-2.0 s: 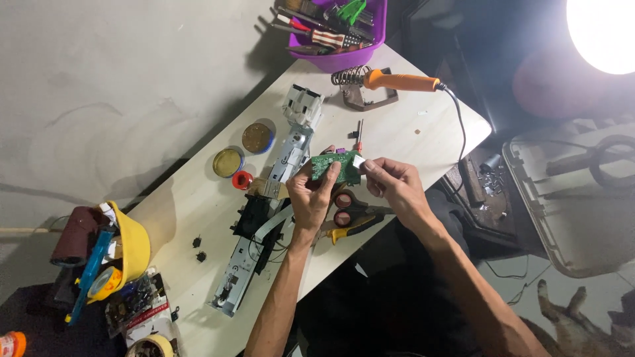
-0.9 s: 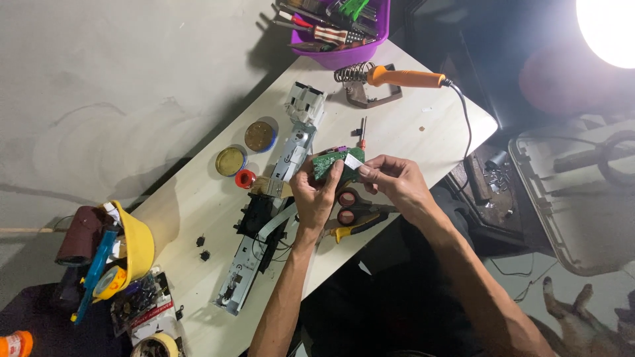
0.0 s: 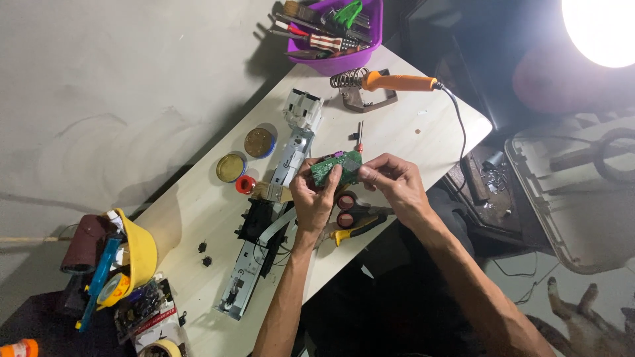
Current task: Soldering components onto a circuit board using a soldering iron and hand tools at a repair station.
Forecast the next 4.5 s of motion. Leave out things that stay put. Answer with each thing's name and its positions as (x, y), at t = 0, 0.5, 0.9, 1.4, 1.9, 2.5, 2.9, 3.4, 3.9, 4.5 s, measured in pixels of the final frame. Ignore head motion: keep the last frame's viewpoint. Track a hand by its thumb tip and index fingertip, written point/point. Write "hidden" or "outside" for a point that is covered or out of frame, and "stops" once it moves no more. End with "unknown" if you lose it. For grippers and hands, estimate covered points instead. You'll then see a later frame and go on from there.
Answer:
left hand: (340, 166)/(336, 163) (340, 165)/(335, 163) (341, 165)/(335, 163) (340, 164)/(336, 164) (341, 165)/(336, 166) (344, 166)/(339, 166) (341, 165)/(335, 166) (342, 165)/(335, 163) (334, 172)/(332, 161) (336, 169)/(332, 198)
right hand: (357, 169)/(358, 170) (357, 169)/(360, 172) (357, 168)/(360, 171) (360, 169)/(362, 170) (362, 167)/(362, 170) (365, 166)/(362, 168) (372, 164)/(371, 168) (363, 165)/(366, 169) (369, 159)/(369, 162) (365, 158)/(368, 164)

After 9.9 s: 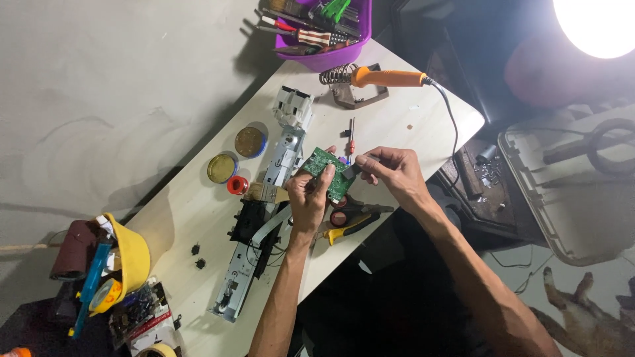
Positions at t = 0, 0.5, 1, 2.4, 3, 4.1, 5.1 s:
flat metal cutter blade: (353, 171) (355, 168) (354, 173) (354, 178) (354, 178) (380, 145) (357, 160)
left hand: (332, 168)/(332, 195) (328, 171)/(327, 197) (332, 165)/(329, 194) (334, 172)/(340, 162) (326, 176)/(332, 171) (327, 169)/(324, 199) (330, 162)/(326, 189)
right hand: (357, 156)/(357, 164) (361, 156)/(358, 162) (359, 159)/(358, 166) (356, 163)/(356, 169) (360, 163)/(359, 170) (395, 144)/(384, 139) (361, 180)/(355, 168)

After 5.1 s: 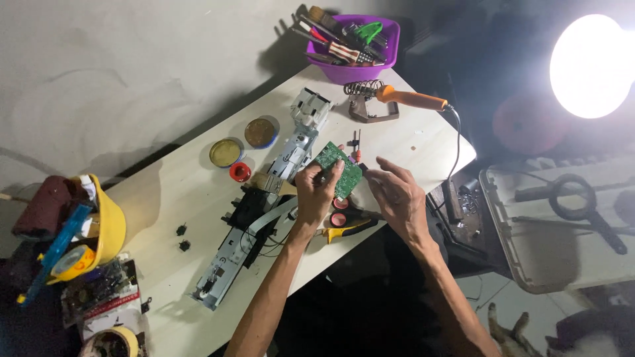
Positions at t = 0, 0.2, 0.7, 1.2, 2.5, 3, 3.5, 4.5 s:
green circuit board: (338, 170) (339, 171) (330, 178) (328, 174) (330, 172) (336, 169) (331, 162) (320, 166)
left hand: (346, 165)/(338, 189) (348, 162)/(342, 185) (337, 174)/(338, 185) (332, 169)/(326, 194) (333, 170)/(325, 190) (340, 176)/(340, 173) (334, 173)/(332, 163) (324, 165)/(326, 158)
right hand: (372, 184)/(367, 172) (383, 193)/(382, 182) (438, 189)/(429, 217) (397, 245)/(421, 212) (296, 280)/(311, 269) (325, 319)/(341, 307) (350, 333)/(355, 315) (422, 91)/(417, 102)

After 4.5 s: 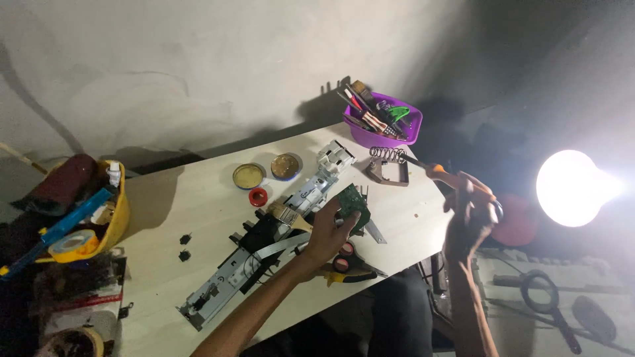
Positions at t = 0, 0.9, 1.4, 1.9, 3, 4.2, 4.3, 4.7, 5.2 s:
green circuit board: (352, 208) (346, 221) (351, 220) (351, 216) (354, 196) (357, 196) (358, 195) stops
orange-handled soldering iron: (449, 178) (327, 154) (315, 154) (401, 177) (441, 216) (454, 225) stops
left hand: (357, 209)/(358, 203) (351, 222)/(356, 211) (352, 220)/(356, 214) (353, 225)/(361, 210) (358, 213)/(353, 214) (361, 223)/(352, 205) (364, 223)/(353, 205) (366, 219)/(362, 198) (367, 217)/(366, 202)
right hand: (464, 173)/(455, 179) (333, 152)/(338, 165) (313, 151)/(317, 146) (417, 180)/(405, 181) (433, 223)/(442, 209) (457, 228)/(453, 218) (457, 228)/(452, 218) (455, 227)/(451, 218) (449, 227)/(448, 218)

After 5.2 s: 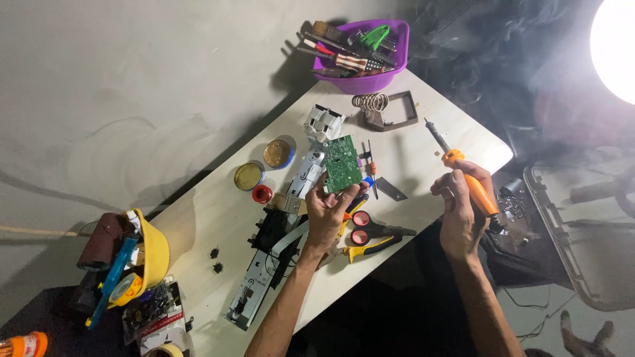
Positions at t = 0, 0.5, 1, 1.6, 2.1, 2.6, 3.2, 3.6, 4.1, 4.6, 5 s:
green circuit board: (343, 164) (348, 166) (350, 167) (343, 165) (341, 166) (342, 166) (342, 167) (335, 164) (325, 164) (350, 173) (355, 176)
orange-handled soldering iron: (461, 170) (460, 170) (468, 175) (469, 173) (402, 202) (397, 200) (397, 201) (425, 188) (448, 182) (472, 179) (478, 179)
left hand: (358, 189)/(353, 173) (362, 194)/(357, 179) (366, 194)/(355, 176) (361, 189)/(354, 171) (362, 183)/(351, 170) (361, 187)/(349, 171) (363, 186)/(347, 165) (358, 180)/(349, 162) (333, 178)/(332, 165) (366, 200)/(348, 179) (363, 201)/(344, 182)
right hand: (458, 171)/(457, 159) (461, 171)/(460, 156) (485, 176)/(464, 159) (467, 176)/(465, 158) (381, 208)/(383, 203) (382, 210)/(383, 203) (376, 211)/(377, 202) (398, 195)/(407, 182) (425, 189)/(437, 177) (455, 181)/(465, 165) (472, 182)/(477, 163)

